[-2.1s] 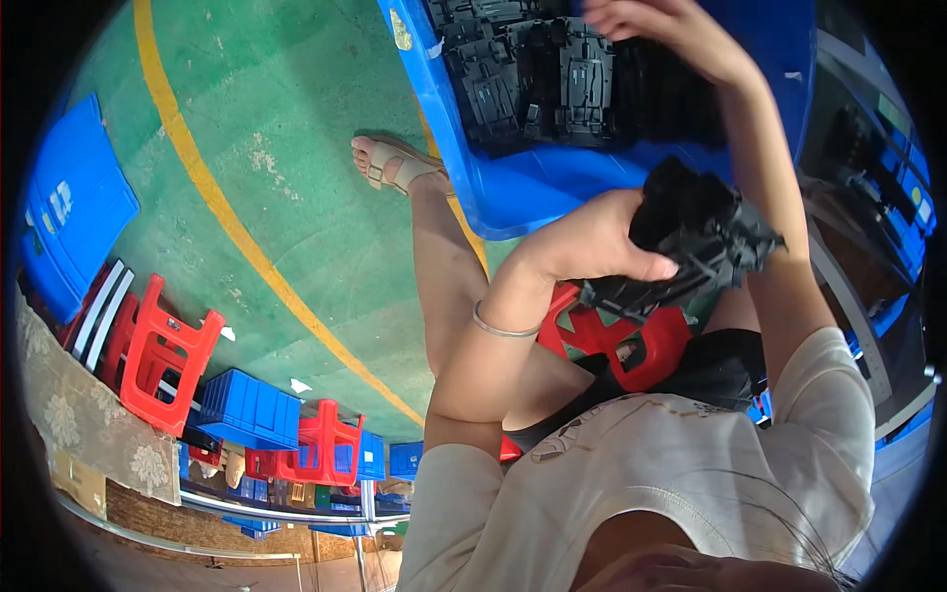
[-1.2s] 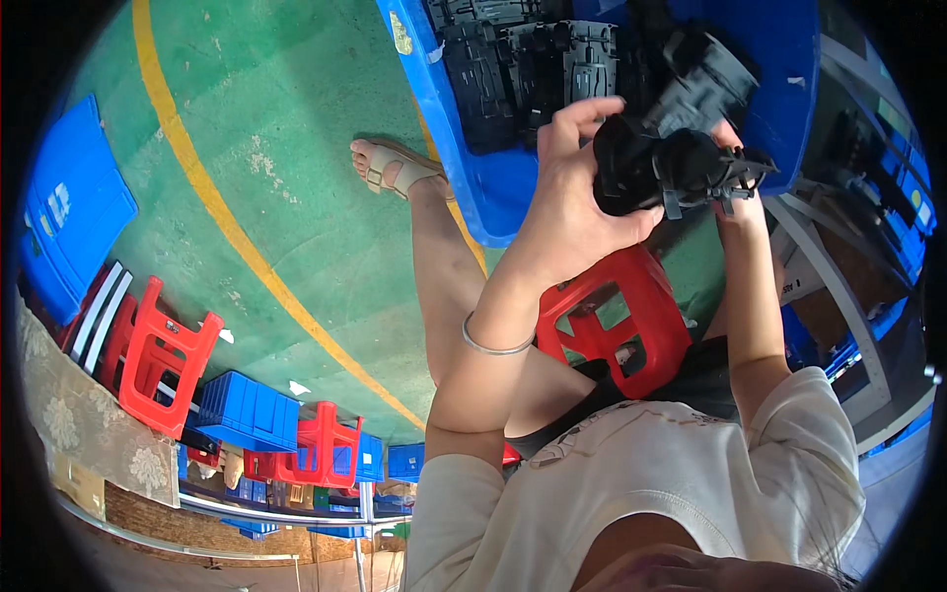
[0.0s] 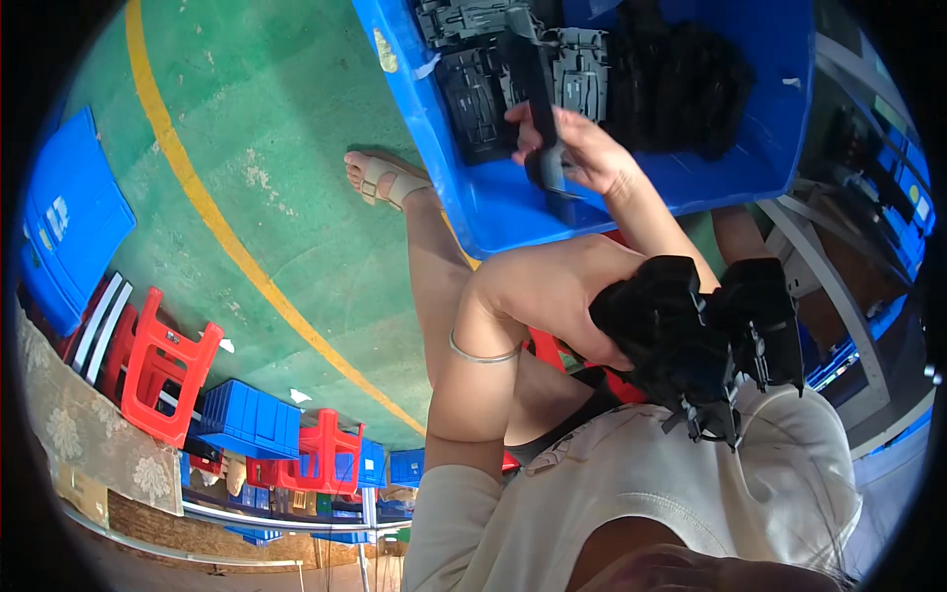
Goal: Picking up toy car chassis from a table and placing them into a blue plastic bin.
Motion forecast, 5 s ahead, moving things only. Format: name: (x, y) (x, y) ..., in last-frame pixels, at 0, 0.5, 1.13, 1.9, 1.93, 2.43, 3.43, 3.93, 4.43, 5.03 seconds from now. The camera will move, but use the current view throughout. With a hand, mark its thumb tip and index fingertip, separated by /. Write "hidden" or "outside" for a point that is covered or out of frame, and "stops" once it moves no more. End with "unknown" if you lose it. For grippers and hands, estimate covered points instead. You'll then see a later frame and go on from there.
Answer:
stack of black toy car chassis: (698, 340) (707, 375) (702, 371) (715, 357) (719, 342) (711, 202) (704, 369) (712, 358) (715, 352) (713, 350)
black toy car chassis: (762, 323) (762, 369) (759, 363) (766, 347) (769, 329) hidden hidden hidden hidden hidden
black toy car chassis: (536, 111) (731, 108) (604, 91) (625, 88) (624, 90) (753, 146) hidden hidden hidden hidden
black toy car chassis: (473, 104) (473, 104) (473, 104) (473, 104) (473, 104) (473, 104) (482, 104) (546, 125) (552, 157) (564, 147)
left hand: (617, 369)/(669, 313) (647, 387)/(688, 354) (644, 378)/(680, 349) (656, 366)/(693, 326) (660, 360)/(695, 319) (685, 257)/(683, 199) (612, 400)/(665, 353) (637, 384)/(686, 346) (661, 373)/(691, 336) (656, 370)/(687, 335)
right hand: (542, 114)/(511, 114) (591, 99)/(514, 107) (562, 92)/(562, 100) (573, 99)/(576, 106) (576, 100)/(578, 107) (698, 176)/(681, 152) (483, 92)/(466, 67) (610, 125)/(594, 114) (621, 132)/(618, 108) (559, 77)/(583, 91)

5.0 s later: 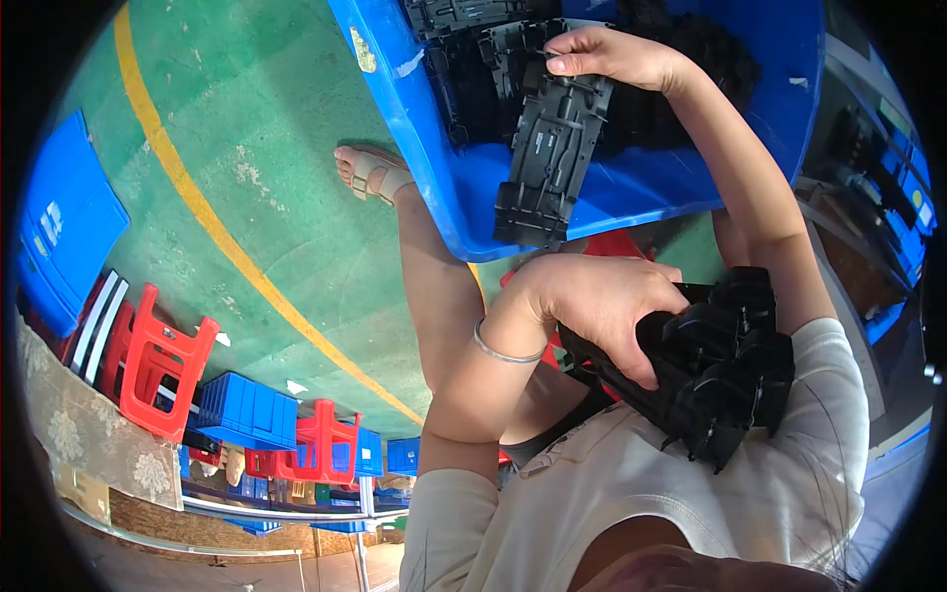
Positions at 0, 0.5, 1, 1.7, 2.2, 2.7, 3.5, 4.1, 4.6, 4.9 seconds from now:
stack of black toy car chassis: (703, 363) (692, 372) (578, 135) (461, 106) (450, 97) (454, 96) (441, 109) hidden hidden hidden
black toy car chassis: (550, 148) (477, 101) (477, 86) hidden hidden hidden hidden hidden hidden hidden
black toy car chassis: (578, 78) (578, 78) (563, 80) (546, 83) (651, 102) (655, 111) (677, 123) (671, 113) hidden hidden
stack of black toy car chassis: hidden hidden hidden hidden (539, 83) (539, 83) (535, 81) (470, 142) (497, 152) (428, 191)
left hand: (643, 381)/(677, 345) (630, 389)/(664, 352) (600, 172)/(574, 133) (479, 115)/(440, 103) (474, 90)/(440, 82) (478, 95)/(449, 87) (547, 102)/(504, 86) (476, 142)/(437, 138) (481, 184)/(447, 126) (385, 212)/(393, 152)
right hand: (547, 72)/(574, 85) (454, 68)/(464, 60) (603, 54)/(624, 30) (567, 89)/(577, 65) (684, 103)/(678, 95) (681, 103)/(672, 90) (702, 112)/(692, 103) (697, 101)/(687, 90) (550, 140)/(552, 132) (525, 106)/(521, 95)

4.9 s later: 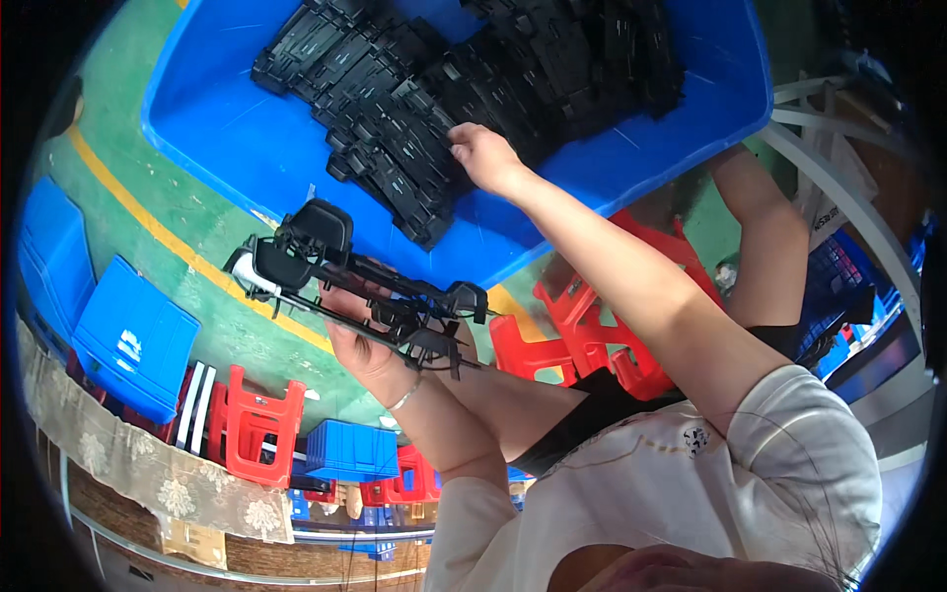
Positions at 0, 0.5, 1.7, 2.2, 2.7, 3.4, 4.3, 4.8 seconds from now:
stack of black toy car chassis: (360, 289) (393, 190) (387, 196) (370, 276) (326, 314) (306, 321) (335, 311) (309, 337)
black toy car chassis: hidden hidden hidden (393, 173) (399, 178) (399, 178) (431, 171) (425, 169)
left hand: (334, 316)/(335, 263) (365, 214)/(377, 165) (361, 215)/(375, 184) (334, 296)/(368, 256) (313, 294)/(334, 288) (292, 305)/(310, 298) (297, 294)/(325, 306) (282, 288)/(291, 308)
right hand: (452, 152)/(448, 141) (436, 183)/(433, 173) (457, 139)/(457, 135) (429, 194)/(429, 184) (423, 120)/(413, 112) (417, 115)/(410, 110) (384, 177)/(380, 160) (403, 431)/(366, 413)

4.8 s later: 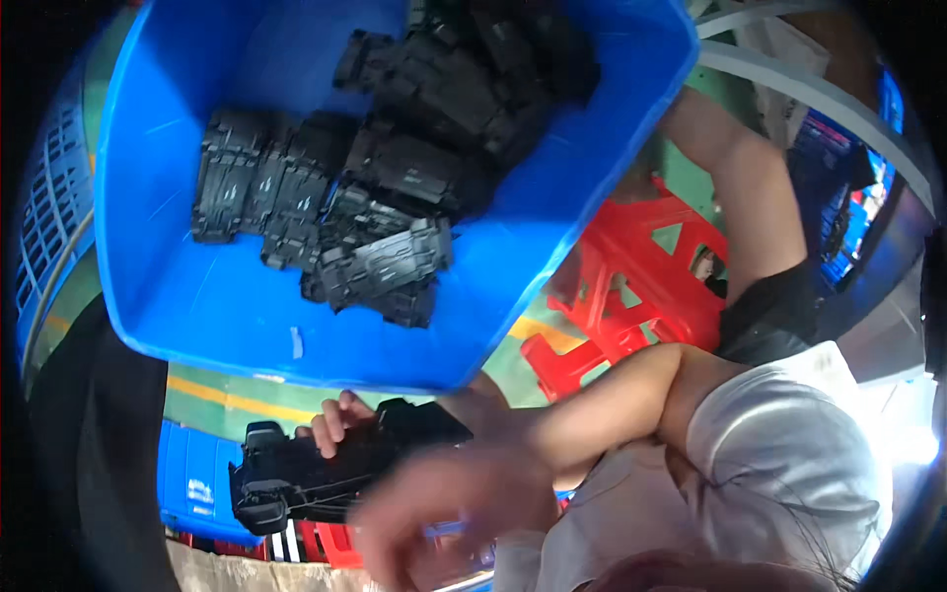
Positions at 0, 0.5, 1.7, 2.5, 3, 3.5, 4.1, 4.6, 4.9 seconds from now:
stack of black toy car chassis: (348, 466) (345, 456) (361, 424) (357, 423) (358, 422) (362, 417) (363, 408) stops
black toy car chassis: (451, 92) (451, 92) (444, 90) (486, 250) (426, 258) (341, 286) stops
left hand: (307, 429)/(323, 448) (299, 435)/(320, 443) (326, 446)/(334, 438) (327, 431)/(336, 436) (320, 440)/(325, 435) (340, 441)/(340, 428) (343, 428)/(347, 412) (333, 410)/(341, 400) (329, 411)/(340, 400)
right hand: (435, 563)/(404, 558) outside (467, 126)/(478, 75) (540, 176)/(452, 188) (493, 193)/(434, 203) (434, 177)/(423, 151) (482, 89)/(481, 51) (457, 273)/(442, 239) (469, 125)/(469, 94)

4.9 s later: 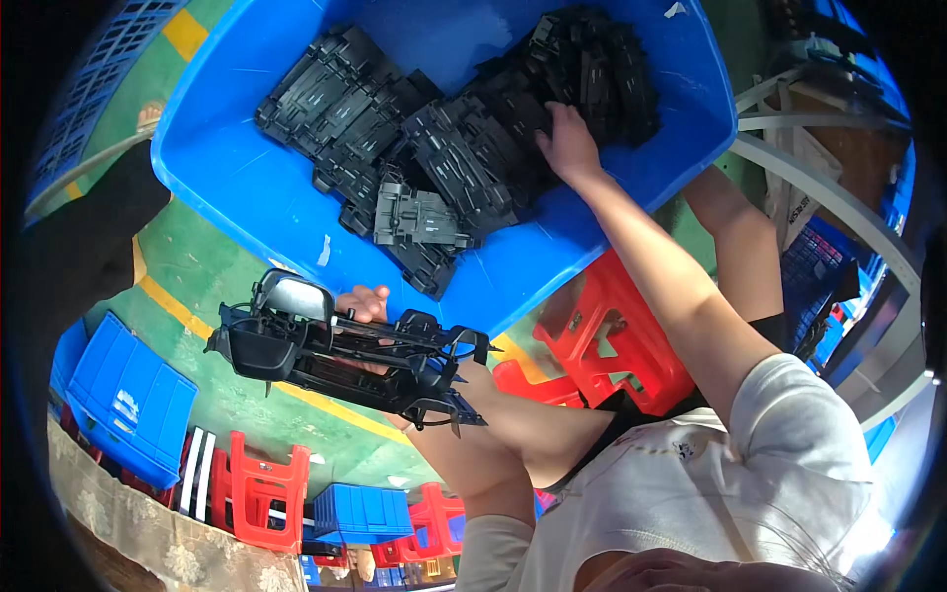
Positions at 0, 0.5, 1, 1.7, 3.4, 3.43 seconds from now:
black toy car chassis: (530, 126) (559, 123) (533, 124) (524, 126) hidden hidden
left hand: (335, 333)/(353, 323) (338, 340)/(354, 328) (345, 340)/(358, 327) (344, 323)/(360, 312) (540, 327)/(531, 318) (549, 328)/(540, 319)
right hand: (537, 137)/(546, 112) (574, 134)/(574, 125) (553, 133)/(550, 126) (624, 95)/(650, 66) (623, 349)/(615, 333) (617, 343)/(610, 326)

